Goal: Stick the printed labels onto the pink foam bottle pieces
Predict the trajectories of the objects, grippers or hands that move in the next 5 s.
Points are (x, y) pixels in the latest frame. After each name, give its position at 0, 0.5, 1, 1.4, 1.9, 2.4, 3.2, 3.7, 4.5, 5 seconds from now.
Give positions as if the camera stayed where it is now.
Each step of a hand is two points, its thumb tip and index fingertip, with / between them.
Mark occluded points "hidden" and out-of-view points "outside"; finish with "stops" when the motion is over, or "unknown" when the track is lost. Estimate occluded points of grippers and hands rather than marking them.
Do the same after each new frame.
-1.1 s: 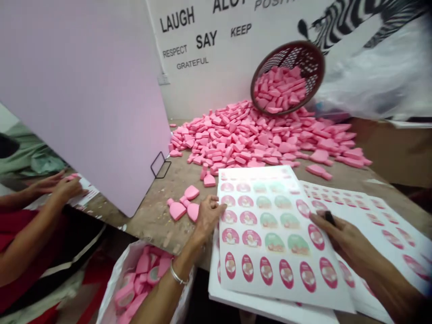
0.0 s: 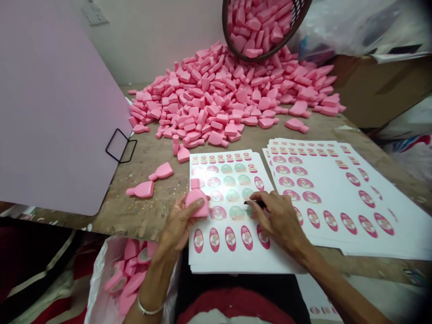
black tweezers: (255, 203) (252, 207) (250, 208) (248, 208) (261, 209) (247, 214) (240, 209) (245, 190) (266, 201) (274, 207)
pink foam bottle: (196, 202) (220, 212) (220, 214) (220, 214) (218, 214) (221, 215) (222, 214) (176, 209) (175, 182) (175, 182)
pink foam bottle: (142, 190) (142, 190) (142, 190) (142, 190) (142, 190) (142, 190) (142, 190) (142, 190) (171, 188) (240, 214)
left hand: (202, 198)/(199, 193) (231, 210)/(226, 207) (229, 212)/(225, 206) (229, 211)/(225, 207) (208, 202)/(225, 205) (205, 201)/(227, 202) (227, 217)/(228, 207) (181, 205)/(185, 207) (175, 184)/(172, 182) (250, 208)/(245, 206)
right hand: (252, 201)/(252, 201) (248, 207)/(249, 208) (244, 208)/(249, 209) (243, 209)/(248, 207) (244, 207)/(242, 198) (233, 213)/(228, 207) (242, 204)/(239, 191) (225, 195)/(230, 180) (261, 200)/(263, 201) (269, 204)/(269, 207)

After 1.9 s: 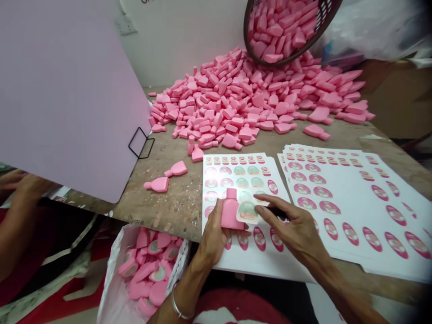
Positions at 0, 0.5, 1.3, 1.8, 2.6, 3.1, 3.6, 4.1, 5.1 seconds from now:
black tweezers: (275, 211) (261, 214) (254, 209) (258, 191) (280, 205) (288, 212) (293, 217) (292, 216) (292, 220)
pink foam bottle: (232, 212) (234, 213) (235, 212) (190, 203) (190, 178) stops
pink foam bottle: (159, 184) (159, 184) (159, 184) (159, 184) (187, 183) (252, 214) stops
left hand: (223, 199)/(238, 204) (220, 198)/(240, 202) (241, 214)/(241, 206) (196, 199)/(199, 202) (191, 180)/(188, 178) (264, 209)/(258, 208) (264, 211)/(259, 210) (264, 212)/(260, 211) (238, 196)/(259, 203)
right hand: (258, 207)/(256, 199) (246, 211)/(242, 205) (256, 204)/(253, 192) (239, 194)/(244, 182) (275, 203)/(276, 204) (283, 209)/(283, 211) (285, 213)/(286, 215) (284, 213)/(286, 216) (274, 213)/(268, 207)

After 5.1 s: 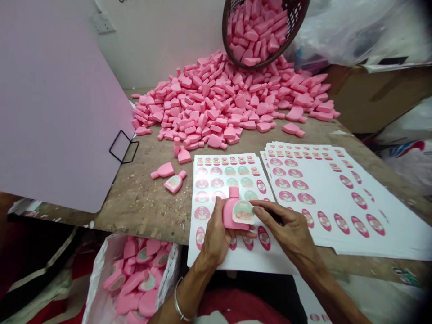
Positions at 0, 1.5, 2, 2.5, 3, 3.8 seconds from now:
black tweezers: (270, 213) (249, 192) (254, 199) (259, 206) (250, 194) (248, 192)
pink foam bottle: (235, 212) (166, 206) (164, 201) (162, 197) stops
pink foam bottle: (165, 170) (165, 170) (196, 186) (220, 211) (226, 205) (225, 204)
left hand: (220, 195)/(242, 200) (158, 187)/(158, 186) (180, 186)/(187, 181) (224, 200)/(224, 199) (235, 194)/(233, 195) (229, 194)/(230, 195)
right hand: (254, 208)/(249, 203) (235, 196)/(239, 185) (244, 193)/(240, 186) (243, 202)/(245, 198) (246, 192)/(247, 196) (244, 191)/(247, 193)

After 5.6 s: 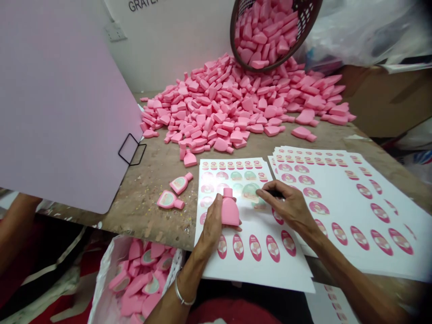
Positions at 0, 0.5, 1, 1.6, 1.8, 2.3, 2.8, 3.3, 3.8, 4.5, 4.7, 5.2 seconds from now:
black tweezers: (274, 193) (253, 209) (251, 210) (260, 191) (240, 194) (218, 181) (199, 168) (273, 193) (274, 204) (275, 200) (274, 199) (289, 200)
pink foam bottle: (229, 210) (230, 209) (229, 209) (225, 209) (229, 215) (174, 198) (167, 200) stops
pink foam bottle: (190, 159) (190, 159) (190, 159) (190, 159) (190, 159) (188, 159) (182, 173) (246, 200) (251, 206) (250, 205) (250, 204) (247, 202)
left hand: (221, 194)/(233, 202) (210, 192)/(235, 198) (211, 192)/(234, 196) (235, 211)/(234, 203) (241, 229)/(237, 210) (171, 194)/(171, 192) (186, 171)/(190, 174) (258, 193)/(253, 194) (261, 197)/(256, 200) (260, 196)/(255, 199) (261, 196)/(256, 199) (256, 194)/(253, 196)
right hand: (257, 192)/(261, 194) (240, 208)/(238, 203) (239, 209)/(237, 203) (246, 199)/(253, 183) (227, 206)/(232, 179) (183, 161)/(193, 158) (188, 168)/(197, 178) (269, 194)/(267, 193) (269, 202)/(269, 205) (269, 199)/(271, 200) (271, 197)/(271, 197) (277, 196)/(280, 197)

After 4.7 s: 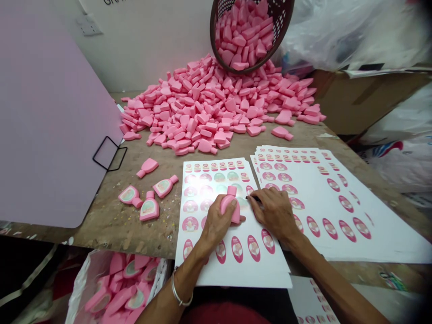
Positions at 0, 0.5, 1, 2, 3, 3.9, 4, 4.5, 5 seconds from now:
black tweezers: (254, 199) (267, 200) (253, 206) (248, 190) hidden (234, 186) (233, 186) (231, 186) (240, 189)
pink foam bottle: (230, 207) (227, 205) (223, 205) (218, 211) hidden (156, 216) stops
pink foam bottle: (149, 167) (149, 167) (149, 167) (149, 167) (192, 195) (210, 195) stops
left hand: (240, 198)/(236, 201) (235, 196)/(234, 198) (209, 190)/(233, 193) (231, 216)/(229, 204) (175, 195)/(180, 190) (219, 187)/(216, 189) (218, 187)/(215, 189) (217, 186)/(216, 187) (197, 181)/(217, 188)
right hand: (251, 198)/(252, 198) (255, 197)/(259, 198) (236, 202)/(233, 197) (228, 200)/(235, 180) (234, 197)/(230, 192) (230, 184)/(232, 186) (230, 185)/(232, 187) (227, 187)/(231, 187) (226, 187)/(224, 185)

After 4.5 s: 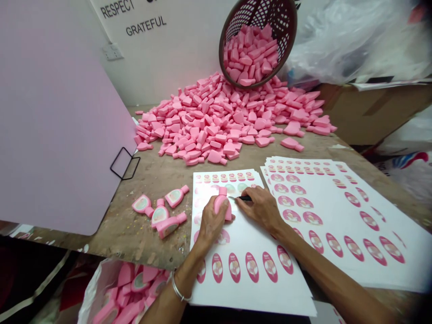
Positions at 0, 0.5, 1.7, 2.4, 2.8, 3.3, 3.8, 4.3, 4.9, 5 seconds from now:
black tweezers: (243, 198) (255, 202) (246, 203) (233, 159) (237, 170) (263, 194) (262, 195) (263, 197) (265, 203) (262, 204)
pink foam bottle: (223, 206) (224, 206) (222, 206) (178, 211) stops
pink foam bottle: (216, 157) (216, 157) (216, 157) (216, 157) (216, 182) (239, 204) (241, 203) (241, 203) (235, 204) (234, 204)
left hand: (230, 198)/(228, 199) (212, 193)/(230, 200) (229, 204)/(229, 198) (176, 204)/(181, 207) (206, 197)/(201, 178) (250, 197)/(245, 199) (251, 194)/(247, 197) (248, 193)/(247, 195) (222, 187)/(242, 195) (220, 188)/(242, 194)
right hand: (238, 198)/(243, 199) (240, 199)/(236, 196) (231, 202)/(231, 197) (226, 164)/(230, 161) (230, 181)/(227, 176) (257, 194)/(259, 195) (254, 196)/(259, 197) (253, 197)/(259, 197) (248, 199)/(244, 197) (243, 201)/(239, 198)

